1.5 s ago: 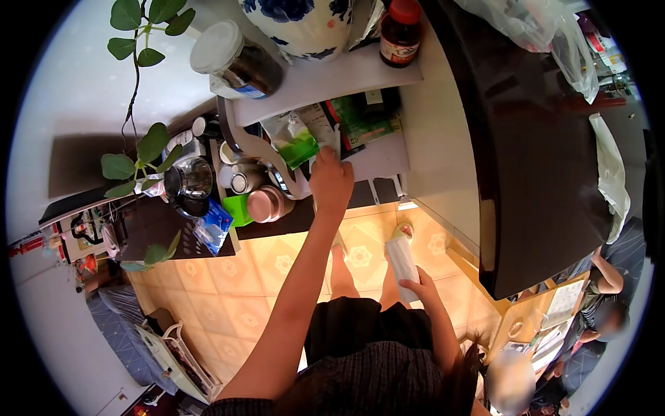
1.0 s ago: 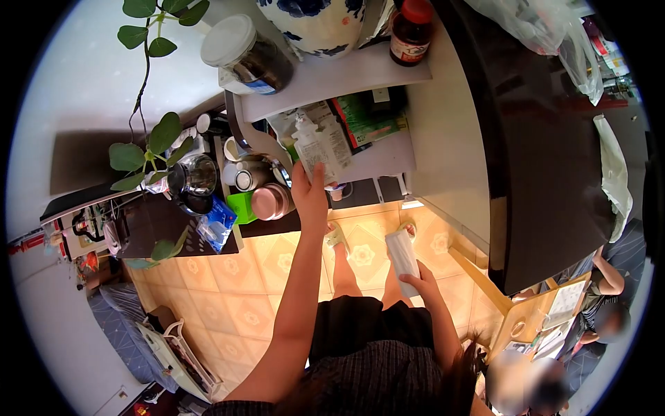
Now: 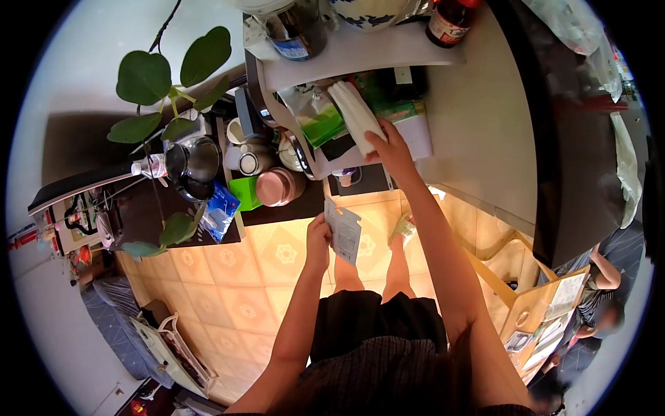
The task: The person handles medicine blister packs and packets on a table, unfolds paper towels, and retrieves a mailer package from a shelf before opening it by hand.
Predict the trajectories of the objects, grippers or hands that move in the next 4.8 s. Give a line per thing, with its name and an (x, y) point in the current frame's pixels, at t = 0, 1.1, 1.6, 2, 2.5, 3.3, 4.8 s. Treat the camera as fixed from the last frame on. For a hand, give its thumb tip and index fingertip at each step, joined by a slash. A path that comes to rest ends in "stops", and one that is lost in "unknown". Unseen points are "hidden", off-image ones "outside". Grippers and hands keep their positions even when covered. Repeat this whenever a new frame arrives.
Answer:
white folded paper towel pack: (356, 118) (365, 94) (364, 92) (380, 126) (390, 145) (393, 141) (410, 157)
small white printed sachet: (343, 231) (344, 225) (348, 228) (345, 230) (353, 229) (360, 231) (489, 359)
left hand: (328, 231)/(338, 218) (332, 222)/(343, 210) (333, 225)/(345, 215) (330, 229)/(341, 216) (336, 227)/(348, 216) (341, 230)/(354, 216) (483, 376)/(486, 345)
right hand: (368, 133)/(371, 124) (379, 100)/(389, 108) (369, 102)/(373, 113) (395, 153)/(393, 152) (421, 147)/(423, 138) (372, 153)/(367, 129) (491, 374)/(480, 353)

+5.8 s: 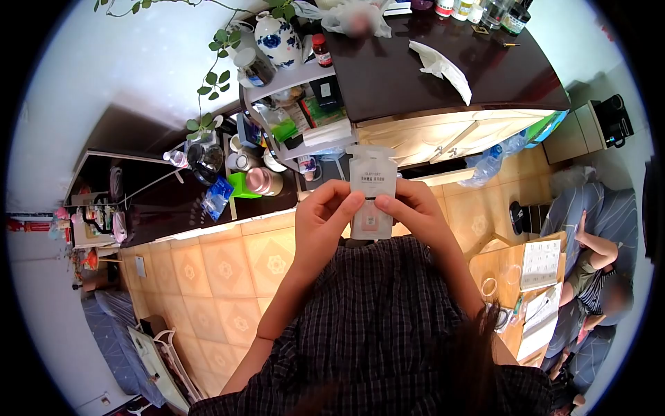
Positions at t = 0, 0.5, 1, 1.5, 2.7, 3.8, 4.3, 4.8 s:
small white printed sachet: (372, 194) (373, 190) (371, 204) (373, 213) (393, 212) (405, 210) (408, 214) (397, 207)
green and silver pouch: (279, 124) (279, 124) (279, 124) (279, 124) (279, 124) (273, 116) (279, 118) (297, 123)
left hand: (358, 196)/(360, 196) (359, 192)/(361, 194) (361, 199)/(365, 198) (367, 206)/(370, 206) (388, 226)/(393, 225) (297, 122)/(274, 111) (288, 114)/(273, 104) (306, 126)/(287, 114)
right hand: (379, 202)/(365, 195) (380, 198)/(367, 194) (377, 210)/(368, 206) (378, 219)/(373, 214) (394, 180)/(390, 195) (411, 185)/(408, 198) (416, 194)/(414, 208) (403, 188)/(402, 201)

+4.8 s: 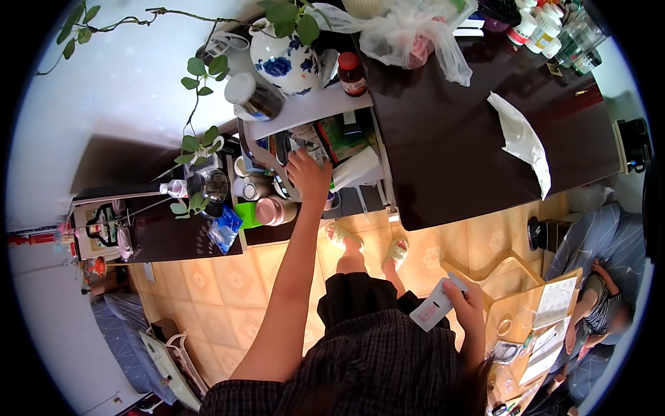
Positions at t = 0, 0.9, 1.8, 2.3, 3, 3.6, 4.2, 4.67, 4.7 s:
small white printed sachet: (437, 303) (423, 295) (414, 294) (412, 297) (399, 293) (380, 285) (366, 276) (305, 205) (301, 198)
black mailer bag with shipping label: (306, 139) (306, 139) (303, 158) (304, 156) (295, 164) (297, 221) (293, 235) (265, 269) (266, 270)
green and silver pouch: (315, 162) (313, 141) (302, 149) stops
left hand: (326, 164)/(302, 149) (322, 144)/(311, 135) (311, 184)/(298, 182) (312, 169)/(310, 175) (278, 174)/(280, 180) (250, 236)/(254, 209) (238, 258)/(251, 235) (228, 294)/(233, 278) (228, 295)/(233, 279)
right hand: (447, 283)/(443, 293) (429, 277)/(429, 288) (418, 276)/(418, 285) (416, 279)/(416, 287) (403, 276)/(404, 284) (377, 268)/(379, 274) (361, 257)/(367, 263) (291, 192)/(304, 189) (287, 187)/(302, 186)

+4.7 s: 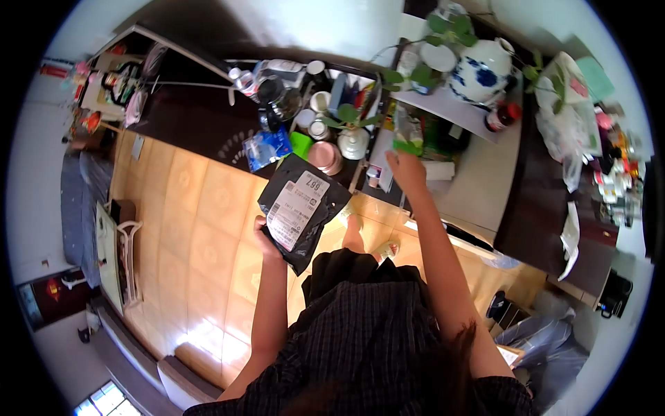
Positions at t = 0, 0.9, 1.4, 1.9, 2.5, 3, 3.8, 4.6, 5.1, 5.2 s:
small white printed sachet: (388, 170) (403, 146) (390, 133) stops
black mailer bag with shipping label: (299, 211) (302, 191) (415, 248) (488, 289) (501, 303) (500, 313) (502, 313) (481, 293) (487, 318) (487, 324)
left hand: (261, 219)/(277, 206) (257, 198)/(272, 183) (353, 198)/(367, 197) (418, 278)/(424, 250) (460, 294)/(466, 270) (465, 300)/(475, 273) (456, 322)/(468, 295) (452, 316)/(444, 313) (454, 332)/(453, 327) (451, 331)/(450, 328)
right hand: (386, 154)/(394, 160) (392, 131)/(398, 128) (458, 260)/(457, 238) (483, 322)/(498, 301) (472, 336)/(492, 308) (467, 345)/(488, 315) (466, 346)/(488, 315) (482, 333)/(481, 330) (482, 337)/(486, 335) (492, 337)/(495, 339)

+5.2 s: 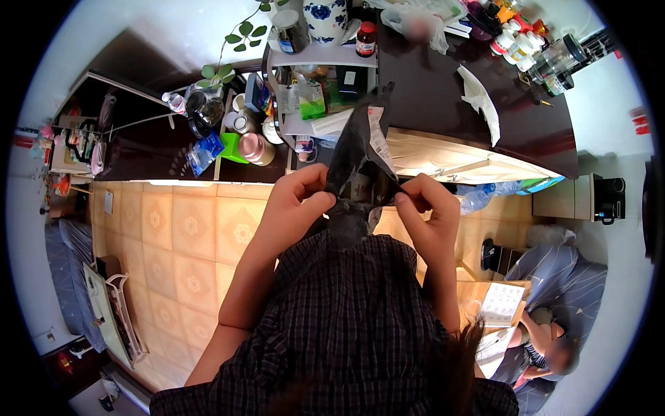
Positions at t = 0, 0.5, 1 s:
black mailer bag with shipping label: (362, 168) (360, 179) (308, 185)
left hand: (331, 197)/(329, 196) (325, 210)/(324, 207) (297, 212)/(310, 197)
right hand: (397, 197)/(404, 200) (399, 209)/(408, 213) (323, 221)/(328, 212)

